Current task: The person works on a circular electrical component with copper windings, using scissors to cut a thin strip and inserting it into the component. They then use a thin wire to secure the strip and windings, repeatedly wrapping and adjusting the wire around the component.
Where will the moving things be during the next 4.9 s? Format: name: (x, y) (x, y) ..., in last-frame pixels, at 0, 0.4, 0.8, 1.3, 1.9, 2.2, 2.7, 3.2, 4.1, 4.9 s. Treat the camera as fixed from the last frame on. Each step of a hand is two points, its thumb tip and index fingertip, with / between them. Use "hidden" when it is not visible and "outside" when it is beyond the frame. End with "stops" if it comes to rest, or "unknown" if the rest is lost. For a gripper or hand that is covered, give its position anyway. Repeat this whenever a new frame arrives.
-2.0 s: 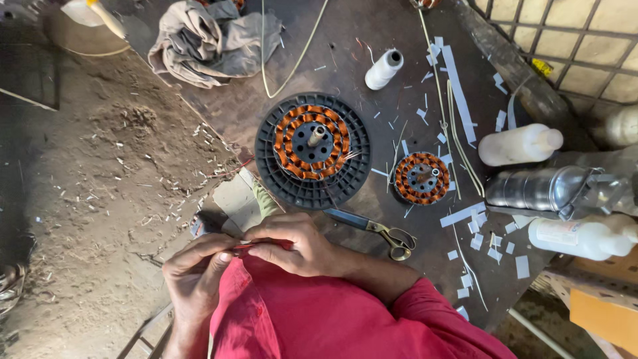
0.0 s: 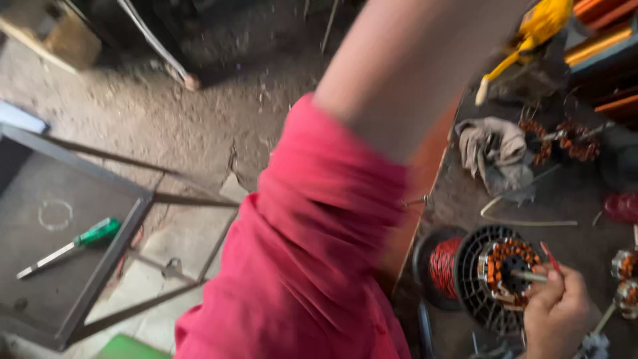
copper-wound stator with steel shaft: (508, 272) (563, 242) (472, 217) (473, 210) (474, 197) (430, 177) (388, 166) (425, 187) (453, 196) (447, 199)
red and black lead wires: (551, 259) (632, 238) (522, 205) (543, 196) (583, 180) (605, 156) (604, 181) (603, 205) (548, 223) (547, 227)
left hand: (602, 148)/outside (370, 241)/(367, 231) (366, 239)/(362, 233) (442, 131)/(449, 114) (435, 229)/(465, 123) (434, 211)/(432, 138) (413, 197)/(422, 167) (406, 218)/(434, 178) (451, 222)/(467, 154) (448, 199)/(456, 191)
right hand: (557, 278)/(545, 279) (624, 229)/(611, 233) (534, 211)/(521, 210) (547, 225)/(536, 222) (585, 193)/(554, 191) (623, 170)/(600, 153) (616, 337)/(591, 304) (634, 213)/outside (569, 233)/(563, 224) (550, 231)/(563, 220)

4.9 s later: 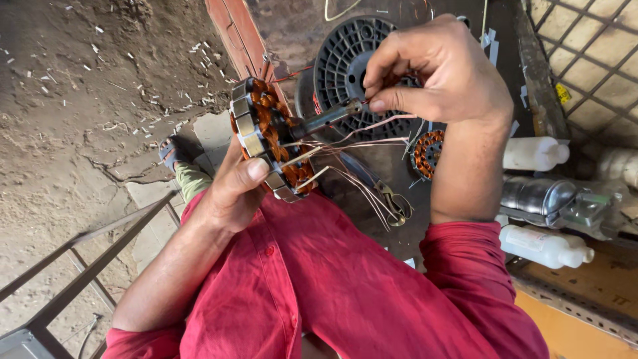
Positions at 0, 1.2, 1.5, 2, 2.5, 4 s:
copper-wound stator with steel shaft: (272, 138) (319, 145) (334, 142) (347, 128) (366, 137) (363, 135)
red and black lead wires: (367, 101) (447, 85) (473, 59) (501, 20) (517, 32) (482, 98)
brass-handled scissors: (379, 189) (368, 184) (382, 181) (426, 173) (454, 171) (419, 162)
left hand: (258, 167)/(276, 115) (332, 214)/(308, 105) (353, 212)/(294, 74) (371, 202)/(299, 50) (387, 203)/(329, 60) (368, 172)/(349, 76)
right hand: (372, 102)/(374, 83) (373, 197)/(376, 177) (379, 206)/(382, 189) (406, 180)/(408, 167) (417, 181)/(447, 161) (395, 164)/(415, 170)

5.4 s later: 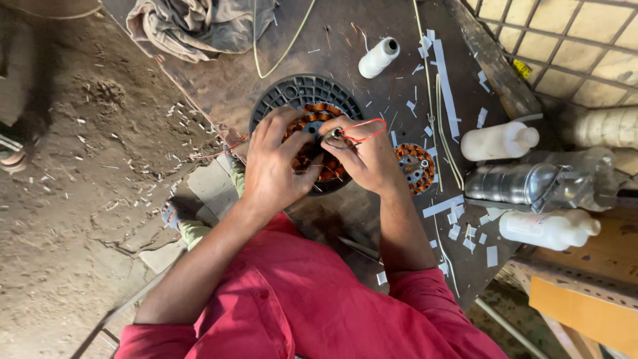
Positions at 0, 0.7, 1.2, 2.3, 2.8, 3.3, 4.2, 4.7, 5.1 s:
copper-wound stator with steel shaft: (317, 140) (313, 149) (314, 142) (325, 145) (325, 143) (328, 145) (322, 162) (324, 152) (328, 147)
red and black lead wires: (364, 131) (370, 140) (356, 148) (341, 134) (346, 137) (344, 146) (332, 168) (338, 155) (341, 147)
left hand: (315, 162)/(311, 136) (309, 156)/(303, 145) (314, 162)/(310, 145) (322, 161)/(322, 157) (314, 163)/(318, 157) (314, 189)/(318, 131) (321, 196)/(294, 136) (324, 203)/(315, 159) (307, 186)/(323, 169)
right hand: (326, 144)/(326, 132) (318, 124)/(305, 111) (333, 160)/(332, 139) (352, 134)/(355, 129) (329, 167)/(335, 153) (320, 172)/(323, 157) (313, 188)/(316, 183) (323, 178)/(326, 170) (325, 180)/(332, 170)

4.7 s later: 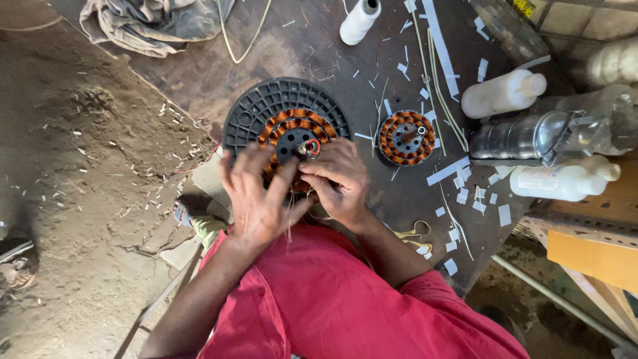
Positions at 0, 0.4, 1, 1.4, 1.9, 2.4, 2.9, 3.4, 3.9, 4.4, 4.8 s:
left hand: (309, 197)/(289, 155) (281, 188)/(294, 167) (300, 172)/(299, 165) (303, 175)/(299, 166) (298, 189)/(298, 181) (301, 174)/(297, 170) (298, 179)/(296, 174) (284, 180)/(290, 177) (295, 169)/(292, 168) (289, 180)/(300, 172) (289, 189)/(299, 176)
right hand: (300, 174)/(302, 165) (302, 177)/(307, 165) (327, 162)/(338, 160) (300, 176)/(309, 166) (320, 154)/(324, 150) (304, 178)/(309, 165) (305, 178)/(308, 164) (315, 160)/(320, 155) (304, 182)/(309, 177) (294, 186)/(298, 182) (303, 183)/(315, 164)

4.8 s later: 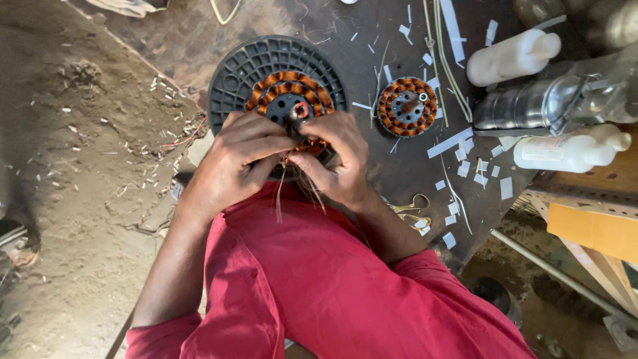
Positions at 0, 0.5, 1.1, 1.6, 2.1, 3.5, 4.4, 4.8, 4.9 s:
copper-wound stator with steel shaft: (289, 112) (288, 117) (289, 121) (251, 46) (274, 45) stops
large black plastic spool: (278, 104) (278, 104) (278, 107) (242, 36) (263, 43) stops
red and black lead wires: (300, 111) (299, 116) (298, 131) (259, 50) (279, 56) stops
bunch of cream insulation sleeves: (446, 68) (446, 68) (444, 57) (426, 46) (460, 18) (340, 66) (344, 50) stops
left hand: (278, 161)/(287, 148) (228, 146)/(229, 141) (284, 189)/(207, 117) (256, 128)/(163, 50) (279, 171)/(273, 147) (323, 121)/(326, 122) (323, 118)/(322, 119) stops
right hand: (292, 154)/(303, 133) (404, 105)/(410, 98) (457, 86)/(464, 75) (447, 91)/(454, 78) (471, 75)/(475, 65) (334, 92)/(348, 76) (327, 93)/(338, 75) (335, 117)/(349, 88) (350, 146)/(359, 120)

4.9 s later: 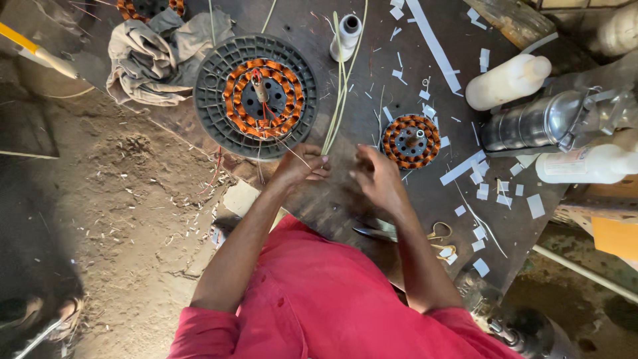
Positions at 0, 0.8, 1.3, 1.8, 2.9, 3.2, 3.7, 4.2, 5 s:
brass-handled scissors: (409, 236) (369, 218) (364, 203) (352, 181) (349, 181) (381, 183) (400, 174) (389, 186) (378, 179)
bunch of cream insulation sleeves: (341, 92) (340, 90) (332, 105) (336, 112) (335, 117) (338, 109) (337, 108) (331, 103) (329, 105)
left hand: (326, 157)/(326, 156) (321, 158)/(316, 153) (316, 161)/(313, 160) (320, 165)/(317, 167) (321, 170)/(320, 172) (331, 160)/(328, 160) (334, 147)/(323, 135) (320, 141)/(315, 135) (323, 138)/(322, 143)
right hand: (354, 176)/(360, 151) (379, 244)/(381, 223) (391, 222)/(383, 220) (371, 201)/(376, 208) (360, 211)/(364, 208) (393, 209)/(391, 208) (421, 204)/(407, 207) (405, 213)/(399, 212) (398, 204)/(393, 212)

